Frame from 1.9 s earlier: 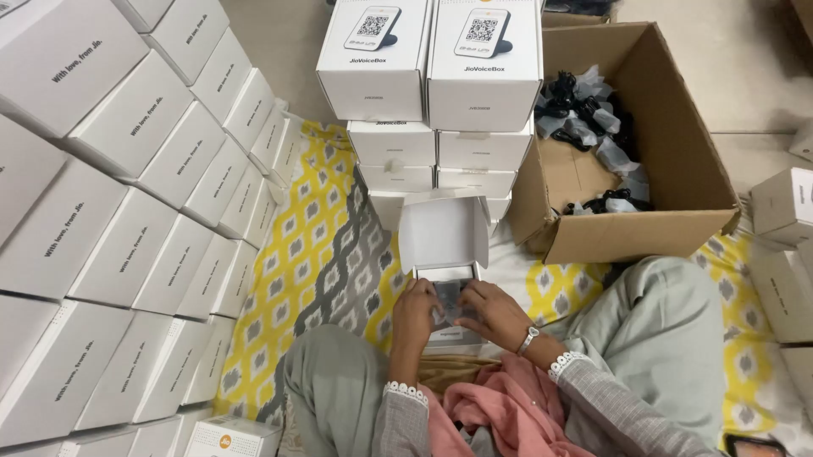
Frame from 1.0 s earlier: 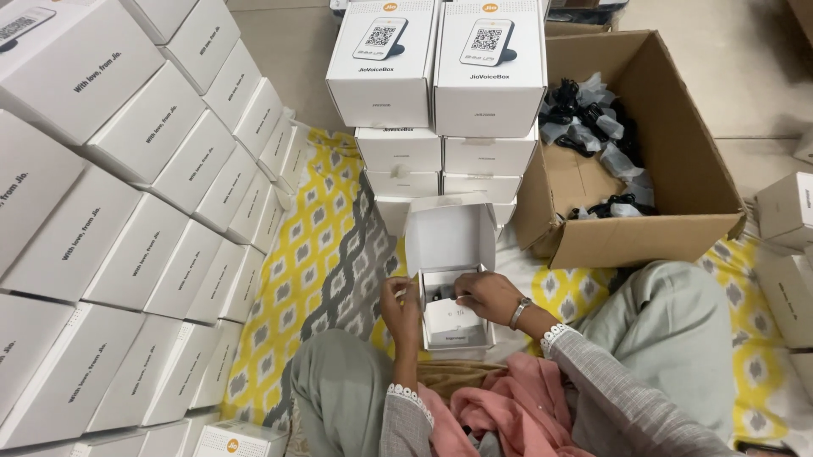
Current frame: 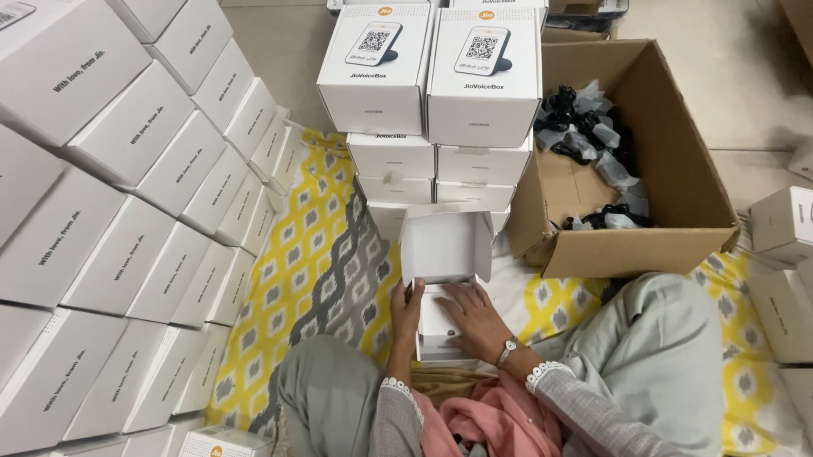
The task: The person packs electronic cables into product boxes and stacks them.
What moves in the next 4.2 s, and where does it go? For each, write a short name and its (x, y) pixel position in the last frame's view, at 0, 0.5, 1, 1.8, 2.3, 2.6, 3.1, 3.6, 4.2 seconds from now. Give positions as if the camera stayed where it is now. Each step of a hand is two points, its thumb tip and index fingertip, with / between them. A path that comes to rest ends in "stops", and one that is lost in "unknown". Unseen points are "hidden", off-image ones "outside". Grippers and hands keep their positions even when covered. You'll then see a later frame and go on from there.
white JioVoiceBox product box: (447, 312) (448, 297) (456, 304) (463, 305) (463, 303) (462, 300) (461, 319) (467, 304) (454, 263)
left hand: (422, 281)/(419, 274) (395, 283)/(406, 273) (408, 294)/(407, 272) (413, 274)/(414, 270) (401, 278)/(415, 264) (401, 269)/(413, 263) (435, 304)/(422, 300) (437, 282)/(439, 280) (433, 259)/(413, 235)
right hand: (452, 341)/(436, 295) (452, 314)/(439, 289) (517, 314)/(512, 304) (509, 289)/(492, 283) (497, 307)/(490, 284) (496, 309)/(491, 277) (486, 296)/(482, 291) (493, 281)/(487, 269) (466, 253)/(461, 228)

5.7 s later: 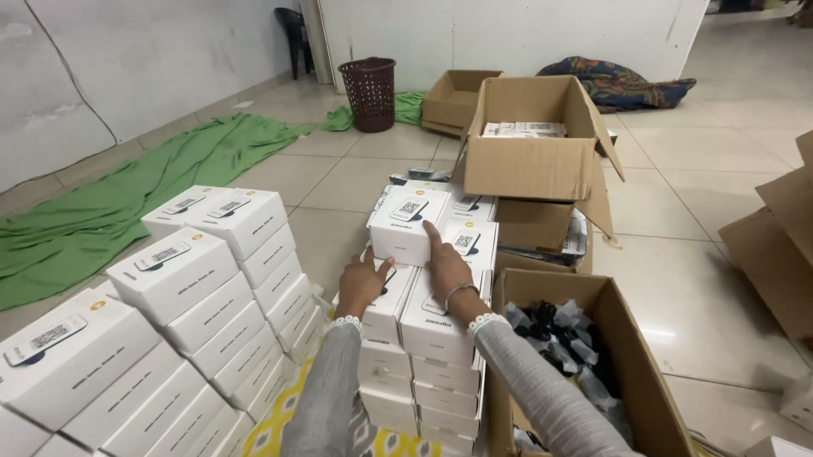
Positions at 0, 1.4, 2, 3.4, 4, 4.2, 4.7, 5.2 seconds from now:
left hand: (394, 262)/(372, 252) outside outside outside outside outside outside outside
right hand: (429, 265)/(428, 221) outside outside outside outside outside outside (403, 450)/(385, 438)

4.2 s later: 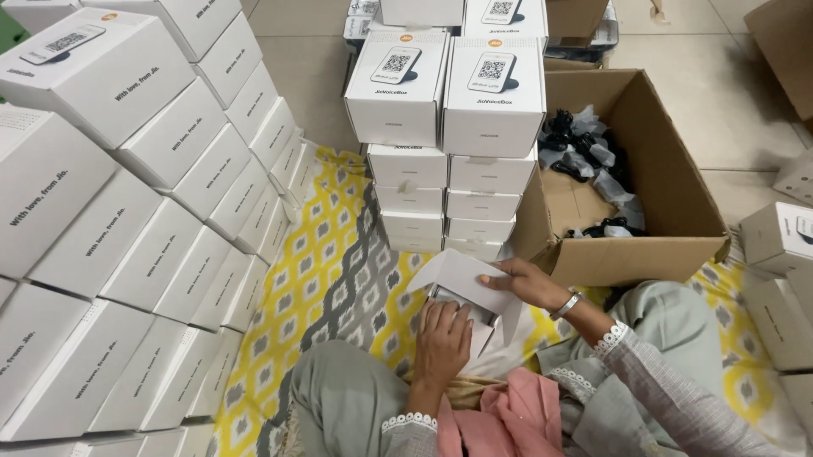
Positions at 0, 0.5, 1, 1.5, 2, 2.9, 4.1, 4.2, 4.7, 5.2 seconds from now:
white JioVoiceBox product box: (460, 322) (456, 325) (440, 305) (442, 309) (433, 294) (428, 304) stops
coiled black cable: hidden hidden hidden hidden hidden hidden (594, 153) (587, 165) (438, 282) (435, 301)
plastic-wrapped power adapter: hidden hidden hidden hidden hidden hidden hidden (581, 196) (475, 289) (471, 303)
left hand: (469, 322)/(468, 304) (479, 335)/(465, 345) (465, 322)/(454, 327) (406, 302)/(400, 286) (418, 307)/(412, 284) (565, 189)/(569, 182) (605, 152)/(590, 142) (597, 165)/(591, 135) (445, 278)/(436, 268) (425, 303)/(419, 284)
right hand: (483, 279)/(481, 276) (459, 302)/(454, 292) (427, 256)/(409, 248) (463, 329)/(435, 284) (463, 344)/(449, 337) (580, 191)/(586, 188) (599, 186)/(628, 168) (612, 192)/(613, 176) (478, 293)/(462, 288) (485, 310)/(475, 312)

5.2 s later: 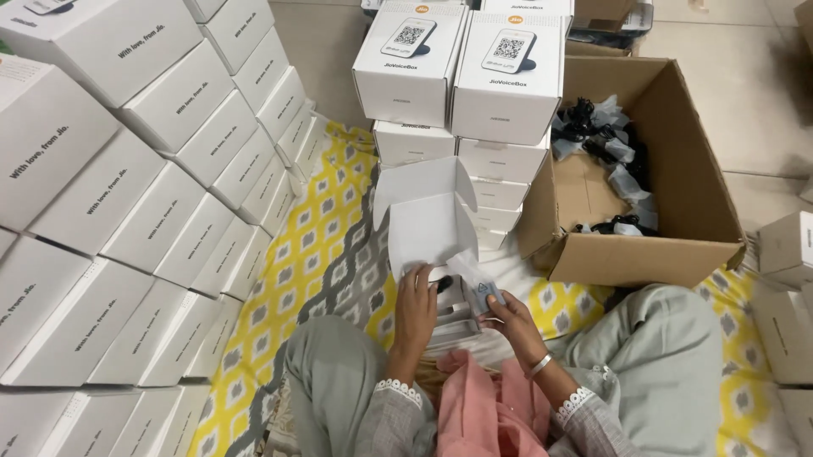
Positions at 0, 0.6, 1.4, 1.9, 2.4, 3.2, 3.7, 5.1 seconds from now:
plastic-wrapped power adapter: (479, 288) (446, 283) (440, 303) (438, 300) (436, 297) (438, 294) stops
left hand: (433, 284)/(429, 265) (436, 279)/(433, 271) (435, 304)/(423, 274) (433, 323)/(424, 281) (428, 314)/(426, 290) (434, 312)/(426, 282) (425, 310)/(424, 277) (418, 294)/(424, 280)
right hand: (493, 297)/(482, 298) (452, 295)/(455, 268) (453, 319)/(440, 289) (450, 314)/(442, 289) (447, 310)/(439, 286) (441, 311)/(435, 280) (442, 302)/(434, 274) (451, 289)/(435, 274)

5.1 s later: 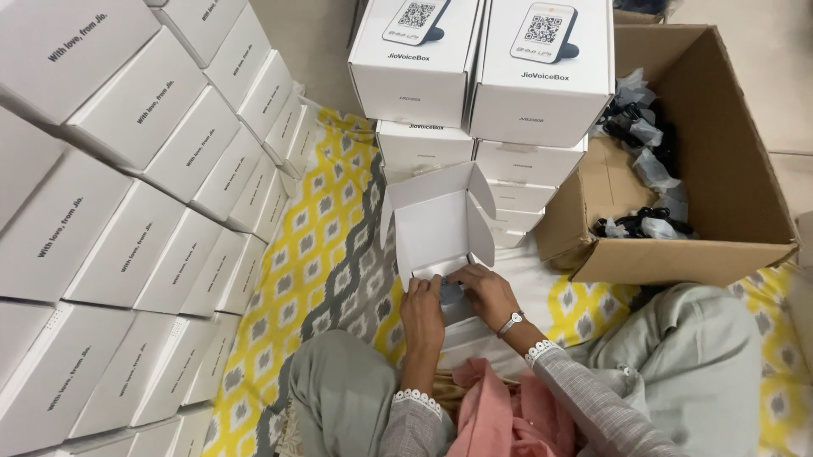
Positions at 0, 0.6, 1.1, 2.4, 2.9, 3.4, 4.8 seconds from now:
white JioVoiceBox product box: (447, 292) (450, 290) (450, 289) (440, 287) (447, 286) (454, 290) (458, 314)
left hand: (433, 298)/(438, 284) (439, 306)/(439, 282) (447, 310)/(414, 282) (419, 261)/(405, 259) (421, 271)/(407, 260) (450, 307)/(418, 274) (451, 296)/(413, 267)
right hand: (469, 293)/(451, 278) (451, 307)/(451, 289) (446, 296)/(454, 288) (437, 308)/(435, 276) (445, 303)/(429, 276) (475, 319)/(469, 309) (475, 312)/(490, 276)

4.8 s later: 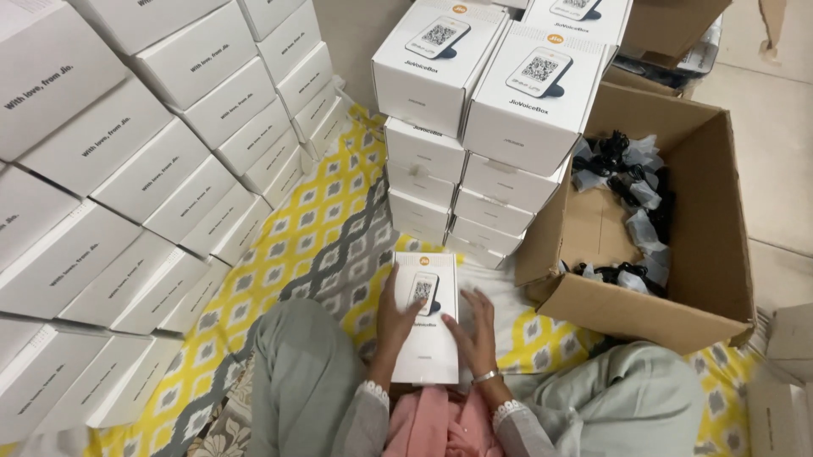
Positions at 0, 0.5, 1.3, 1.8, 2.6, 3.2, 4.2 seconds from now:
white JioVoiceBox product box: (426, 317) (423, 315) (438, 301) (438, 283) (622, 15) outside outside
left hand: (424, 301)/(396, 265) (413, 306)/(401, 302) (405, 248)/(413, 241) (415, 293)/(401, 252) (551, 114)/(539, 6) (523, 33)/outside (509, 23)/outside
right hand: (441, 319)/(463, 290) (447, 313)/(450, 303) (474, 256)/(459, 245) (449, 282)/(477, 244) (554, 131)/(634, 46) (552, 46)/outside (561, 41)/outside

